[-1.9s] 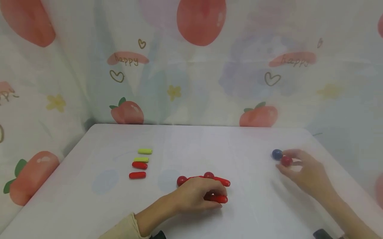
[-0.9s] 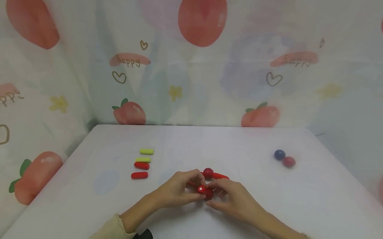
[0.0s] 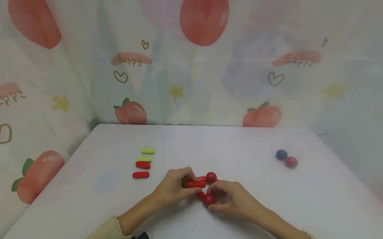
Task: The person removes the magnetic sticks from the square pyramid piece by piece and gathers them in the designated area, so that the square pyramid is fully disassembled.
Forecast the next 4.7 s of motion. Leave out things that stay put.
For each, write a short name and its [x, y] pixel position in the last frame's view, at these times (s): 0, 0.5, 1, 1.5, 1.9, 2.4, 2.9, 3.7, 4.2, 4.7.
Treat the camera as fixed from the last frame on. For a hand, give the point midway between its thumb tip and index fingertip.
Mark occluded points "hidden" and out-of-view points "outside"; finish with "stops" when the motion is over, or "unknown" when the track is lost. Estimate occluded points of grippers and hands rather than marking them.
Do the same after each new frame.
red magnetic stick: [196, 185] [174, 175] [144, 181] [139, 182] stops
red magnetic ball: [209, 200] [215, 196] [227, 194] [227, 193] [227, 191] [226, 188] [226, 189] [227, 192] [271, 173] [291, 170]
red magnetic stick: [200, 195] [202, 189] [212, 189] [212, 189] [213, 189] [212, 189] [211, 191] [208, 188] stops
red magnetic ball: hidden [189, 181] [198, 184] [198, 184] [198, 186] [197, 190] hidden hidden hidden hidden
red magnetic stick: [200, 179] [202, 177] [209, 178] [209, 178] [209, 178] [206, 180] hidden hidden hidden hidden
red magnetic ball: [211, 177] [215, 175] [221, 172] [220, 172] [219, 171] [215, 172] [214, 174] stops
red magnetic stick: [223, 177] [223, 178] [232, 176] [231, 175] [230, 174] [228, 173] [227, 174] stops
left hand: [206, 186] [184, 176] [153, 183] [148, 184] [152, 182] [208, 183] [221, 191] [219, 189] stops
right hand: [214, 200] [220, 198] [234, 195] [229, 196] [229, 194] [229, 189] [228, 190] [233, 190] [274, 171] [298, 169]

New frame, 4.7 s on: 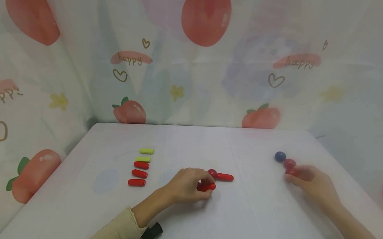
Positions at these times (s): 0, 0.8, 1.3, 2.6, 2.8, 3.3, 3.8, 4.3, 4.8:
red magnetic stick: [207, 187] [207, 184] [199, 183] [177, 171] [154, 157] [124, 153] [126, 157] [125, 159] [124, 160]
red magnetic ball: hidden [204, 199] [203, 200] [215, 200] [217, 200] [222, 199] [222, 199] [224, 198] [226, 201]
red magnetic stick: hidden hidden [206, 185] [215, 184] [217, 183] [219, 183] [219, 184] [215, 185] [212, 191]
red magnetic ball: [212, 174] [211, 174] [209, 173] [216, 173] [217, 173] [217, 172] [217, 172] [206, 174] [200, 181]
red magnetic stick: [225, 177] [223, 169] [221, 167] [227, 169] [228, 168] [226, 166] [226, 166] [209, 164] [200, 170]
left hand: [219, 189] [214, 180] [205, 181] [186, 172] [164, 157] [133, 153] [134, 159] [161, 157] [207, 183]
right hand: [296, 171] [265, 178] [220, 198] [218, 202] [221, 202] [226, 201] [224, 201] [226, 200] [230, 204]

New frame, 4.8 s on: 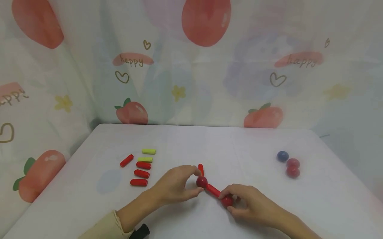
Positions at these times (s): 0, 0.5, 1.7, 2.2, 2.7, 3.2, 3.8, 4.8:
red magnetic ball: [227, 200] [228, 203] [236, 194] [274, 164] [276, 162] [280, 165] stops
red magnetic stick: [214, 191] [214, 195] [211, 196] [211, 196] [214, 194] [218, 197] [213, 195] [198, 181]
red magnetic ball: [202, 181] hidden hidden hidden hidden [211, 197] [223, 197] [221, 202]
red magnetic stick: [201, 170] [197, 172] hidden hidden hidden hidden [228, 185] hidden
left hand: [208, 183] [220, 195] [219, 198] [218, 198] [222, 196] [225, 199] [218, 197] [202, 183]
right hand: [231, 204] [231, 206] [242, 194] [276, 164] [279, 163] [278, 162] [233, 198] [225, 204]

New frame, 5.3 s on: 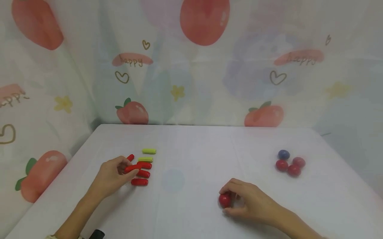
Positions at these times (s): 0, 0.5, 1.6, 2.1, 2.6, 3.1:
red magnetic stick: [133, 168] [122, 175] stops
red magnetic ball: [225, 200] [228, 202] [229, 199] [227, 198] [233, 194] [287, 182]
red magnetic stick: hidden [228, 185] [214, 191] [211, 195] [192, 180] [166, 168]
left hand: [143, 170] [131, 179] [211, 188] [219, 195] [202, 182] [174, 170]
right hand: [228, 204] [230, 204] [234, 200] [232, 200] [239, 195] [289, 182]

